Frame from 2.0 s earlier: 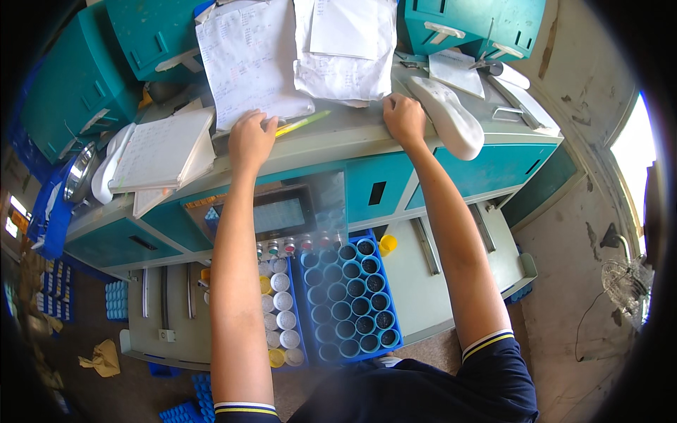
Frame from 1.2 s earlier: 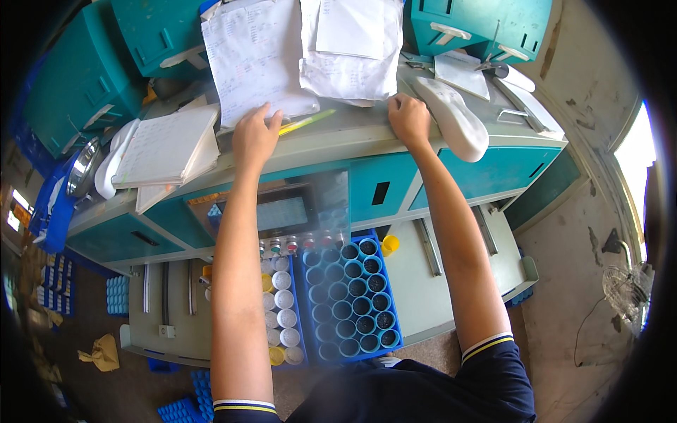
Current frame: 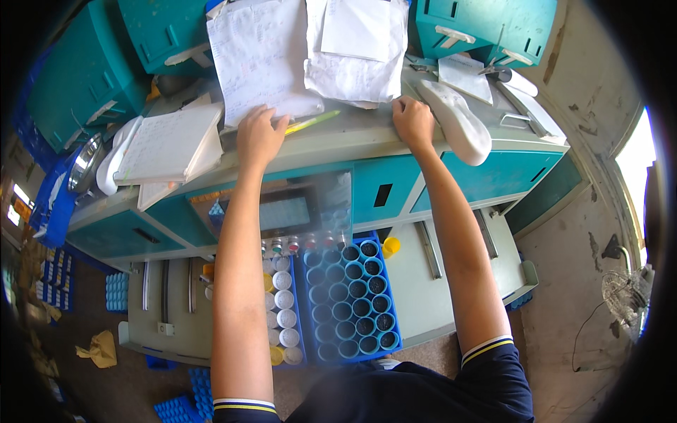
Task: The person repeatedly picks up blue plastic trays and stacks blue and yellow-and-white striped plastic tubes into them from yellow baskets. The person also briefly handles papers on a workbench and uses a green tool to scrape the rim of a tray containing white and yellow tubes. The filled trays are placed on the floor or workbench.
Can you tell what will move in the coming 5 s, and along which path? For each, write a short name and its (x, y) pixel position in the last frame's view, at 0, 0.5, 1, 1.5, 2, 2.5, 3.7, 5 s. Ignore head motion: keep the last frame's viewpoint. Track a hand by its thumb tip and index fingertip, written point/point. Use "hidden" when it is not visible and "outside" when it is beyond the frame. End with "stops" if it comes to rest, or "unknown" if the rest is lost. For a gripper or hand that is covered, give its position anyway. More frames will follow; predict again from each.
blue tray of blue tubes with dark contents: (346, 300) (346, 300) (346, 300) (346, 300) (346, 300) (346, 300) (361, 321) outside
left hand: (286, 117)/(272, 109) (285, 118)/(273, 112) (284, 118)/(272, 111) (285, 116)/(272, 111) (284, 114)/(271, 112) (284, 108)/(265, 89) (367, 365)/(372, 366) outside
right hand: (396, 102)/(397, 105) (396, 102)/(397, 105) (396, 102)/(397, 105) (396, 102)/(398, 105) (395, 101)/(398, 104) (397, 98)/(399, 102) (397, 293)/(401, 284) (393, 416)/(397, 415)

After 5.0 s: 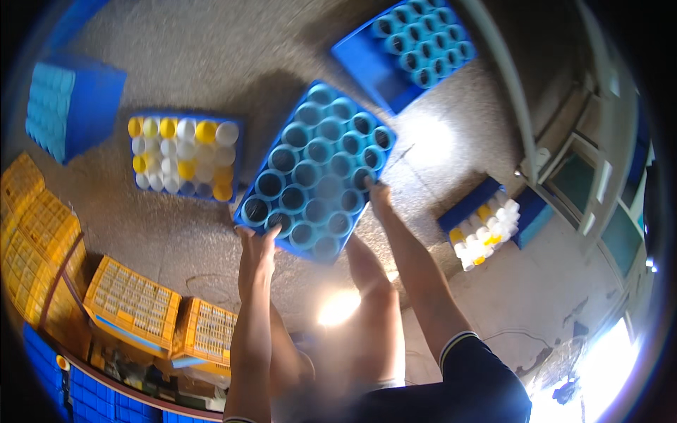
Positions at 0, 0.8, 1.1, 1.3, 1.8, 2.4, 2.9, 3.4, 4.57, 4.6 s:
blue tray of blue tubes with dark contents: (315, 171) (317, 154) stops
blue tray of empty light-blue tubes: (58, 108) (58, 108) (58, 108) (58, 108) (58, 108) hidden (619, 160) hidden hidden hidden
left hand: (277, 226)/(263, 223) (213, 268)/(219, 265) (147, 310)/(148, 305) (172, 335)/(178, 335) (155, 352)/(161, 352) (50, 252)/(54, 245) unknown
right hand: (364, 178)/(364, 182) (367, 232)/(371, 228) (249, 208)/(246, 201) (137, 162)/(152, 155) (98, 122)/(111, 122) (70, 239)/(70, 241) (479, 226)/(466, 213) (621, 96)/(591, 80) unknown

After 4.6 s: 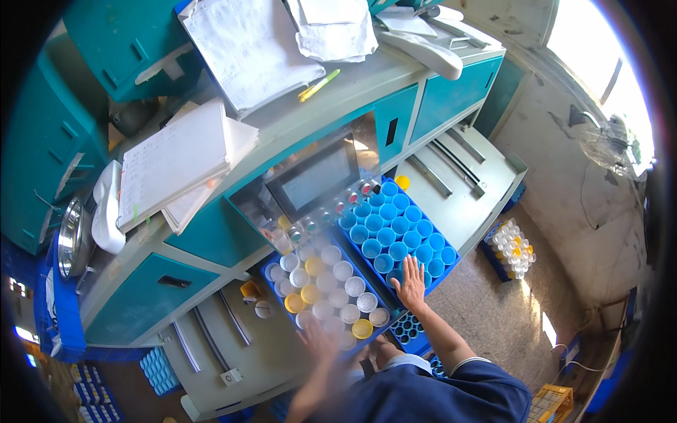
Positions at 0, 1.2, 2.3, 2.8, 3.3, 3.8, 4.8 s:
blue tray of filled white and yellow tubes: (326, 295) (326, 295) (326, 295) (334, 288) (389, 371) (391, 403) (405, 377)
left hand: (334, 330)/(312, 316) (341, 356)/(321, 344) (336, 358)/(317, 351) (320, 383)/(312, 376) (360, 394)/(357, 394) (363, 416)/(361, 413) (359, 394)/(357, 388)
right hand: (395, 280)/(409, 260) (322, 269)/(318, 259) (339, 314)/(336, 314) (378, 320)/(371, 318) (420, 411)/(416, 407) outside outside

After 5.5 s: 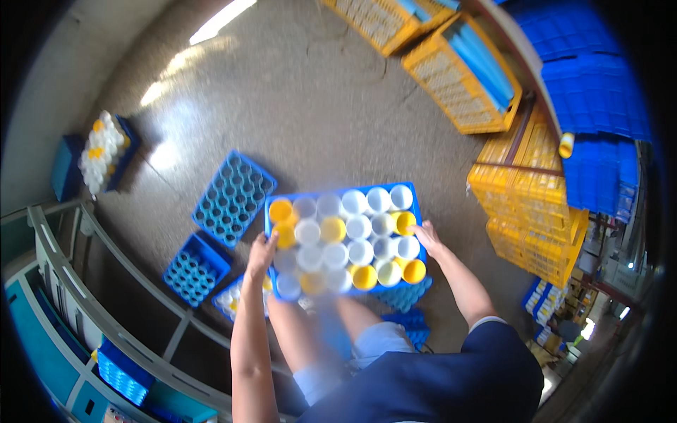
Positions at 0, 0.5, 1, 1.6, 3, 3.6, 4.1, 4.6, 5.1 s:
blue tray of empty white and yellow tubes: (345, 240) (296, 129) (218, 55) (200, 13) (197, 4) (200, 6) (199, 8) (192, 13) (176, 27)
left hand: (275, 236)/(268, 236) (209, 178)/(208, 168) (162, 90)/(162, 95) (190, 23)/(182, 50) (184, 16)/(175, 34) (185, 14)/(164, 40) (186, 13)/(164, 44) (180, 16)/(166, 42) (168, 42)/(177, 56)
right hand: (407, 226)/(411, 230) (396, 52)/(406, 50) outside outside outside outside outside outside outside

